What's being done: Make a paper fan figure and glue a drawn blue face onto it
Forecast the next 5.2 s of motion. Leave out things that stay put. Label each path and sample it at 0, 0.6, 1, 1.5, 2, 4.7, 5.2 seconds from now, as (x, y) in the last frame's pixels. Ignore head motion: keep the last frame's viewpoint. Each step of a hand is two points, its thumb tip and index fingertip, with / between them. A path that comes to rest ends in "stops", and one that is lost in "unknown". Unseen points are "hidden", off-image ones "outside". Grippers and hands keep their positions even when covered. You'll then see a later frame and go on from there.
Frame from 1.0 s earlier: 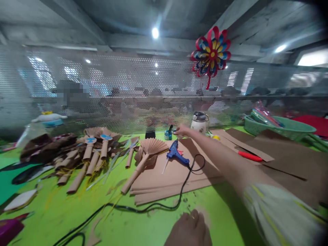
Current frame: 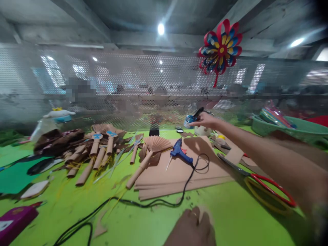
small blue paint jar: (189, 122) (220, 181) stops
black marker with blue-painted tip: (197, 113) (236, 179) (236, 180) (245, 175) (239, 174) (236, 200) (237, 201)
left hand: (213, 239)/(211, 232) outside/(217, 225) outside/(218, 228) outside/(226, 241) outside/(229, 240) unknown
right hand: (190, 124)/(190, 124) (225, 194)/(220, 181) (229, 191)/(220, 166) (240, 173)/(235, 168) (234, 172)/(232, 173) (232, 204)/(232, 204) (232, 204)/(233, 205)

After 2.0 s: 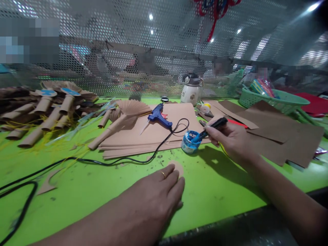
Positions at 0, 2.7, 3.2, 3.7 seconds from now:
black marker with blue-painted tip: (210, 130) (201, 155) (202, 156) (204, 157)
right hand: (206, 132)/(204, 133) (197, 160)/(198, 160) stops

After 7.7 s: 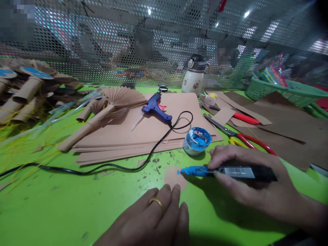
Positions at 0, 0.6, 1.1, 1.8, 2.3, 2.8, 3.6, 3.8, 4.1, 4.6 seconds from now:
black marker with blue-painted tip: (229, 172) (224, 169) (215, 177) (213, 176) (212, 176) (214, 177) (265, 133) (241, 131) (218, 130) (244, 125)
left hand: (181, 221)/(183, 209) (176, 225)/(183, 209) (175, 226)/(180, 210) (173, 224)/(183, 209) (175, 224)/(182, 209) (174, 223)/(183, 209) (177, 223)/(180, 213) (178, 223)/(181, 211) (181, 231)/(182, 210) (183, 229)/(182, 210)
right hand: (218, 173)/(216, 175) (214, 178)/(207, 170) (206, 183)/(201, 177) (204, 182)/(199, 179) (205, 183)/(200, 181) (206, 181)/(201, 180) (251, 130)/(249, 128) unknown

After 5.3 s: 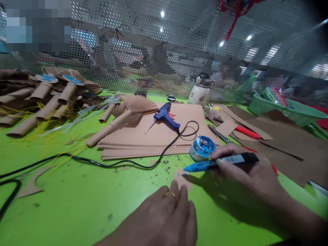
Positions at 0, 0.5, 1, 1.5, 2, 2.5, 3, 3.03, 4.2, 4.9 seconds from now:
black marker with blue-painted tip: (221, 163) (213, 169) (212, 170) (213, 171) (211, 170) (212, 170) (212, 170) (213, 170) (222, 163) (220, 168)
left hand: (187, 216)/(188, 205) (185, 218)/(187, 206) (188, 220)/(189, 208) (187, 221)/(188, 209) (186, 221)/(187, 209) (184, 218)/(187, 206) (186, 219)/(188, 208) (186, 219)/(188, 208) (189, 220)/(189, 206) (193, 223)/(189, 209)
right hand: (216, 161)/(215, 161) (209, 173)/(206, 170) (209, 175)/(206, 171) (209, 173)/(205, 171) (208, 174)/(205, 172) (209, 174)/(206, 173) (209, 173)/(205, 170) (209, 173)/(205, 170) (216, 161)/(214, 162) (216, 168)/(214, 166)

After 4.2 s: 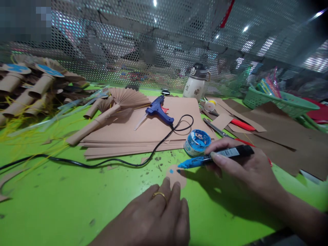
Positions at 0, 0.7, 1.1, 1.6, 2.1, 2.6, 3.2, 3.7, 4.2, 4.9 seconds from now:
black marker with blue-painted tip: (216, 158) (214, 163) (214, 165) (213, 165) (213, 166) (214, 165) (214, 165) (216, 164) (213, 167) (214, 170)
right hand: (210, 156)/(207, 158) (209, 164)/(207, 162) (208, 167)/(206, 164) (208, 167)/(205, 165) (207, 168)/(204, 164) (210, 166)/(207, 164) (211, 167)/(206, 165) (212, 166)/(209, 164) (209, 170)/(205, 166) (210, 171)/(205, 169)

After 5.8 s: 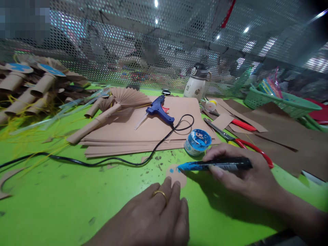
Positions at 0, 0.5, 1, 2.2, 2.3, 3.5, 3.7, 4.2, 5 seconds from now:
black marker with blue-painted tip: (215, 165) (217, 165) (220, 165) (223, 163) (250, 145) (244, 139) (220, 158) (211, 162) (213, 162)
right hand: (212, 168)/(208, 166) (213, 167)/(210, 165) (215, 165)/(212, 165) (218, 162)/(216, 161) (237, 143)/(233, 142) (249, 132)/(244, 130) (220, 159)/(217, 154) (210, 164)/(206, 158) (212, 164)/(209, 162)

